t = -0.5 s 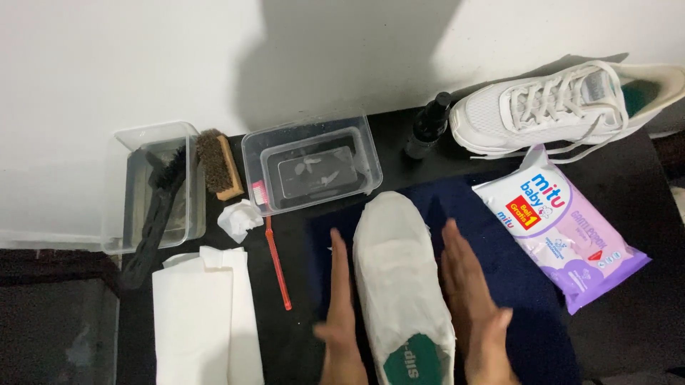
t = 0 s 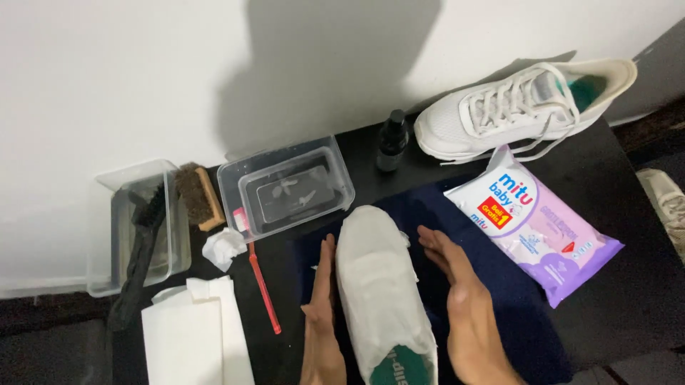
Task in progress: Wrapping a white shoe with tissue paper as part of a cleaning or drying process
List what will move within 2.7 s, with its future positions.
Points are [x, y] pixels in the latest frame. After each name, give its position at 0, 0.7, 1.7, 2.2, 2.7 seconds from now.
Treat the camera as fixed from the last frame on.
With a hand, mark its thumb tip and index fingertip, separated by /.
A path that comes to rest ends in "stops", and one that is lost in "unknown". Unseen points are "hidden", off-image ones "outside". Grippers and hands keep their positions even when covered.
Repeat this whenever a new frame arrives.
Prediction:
white shoe wrapped in tissue paper: [385, 302] [378, 316] [350, 326] [381, 311] [402, 300]
left hand: [301, 311]/[322, 244] [309, 254]/[347, 230] [293, 290]/[304, 269] [286, 256]/[336, 227] [291, 258]/[315, 220]
right hand: [460, 285]/[435, 232] [422, 346]/[414, 265] [438, 317]/[431, 262] [482, 317]/[463, 249] [464, 338]/[444, 263]

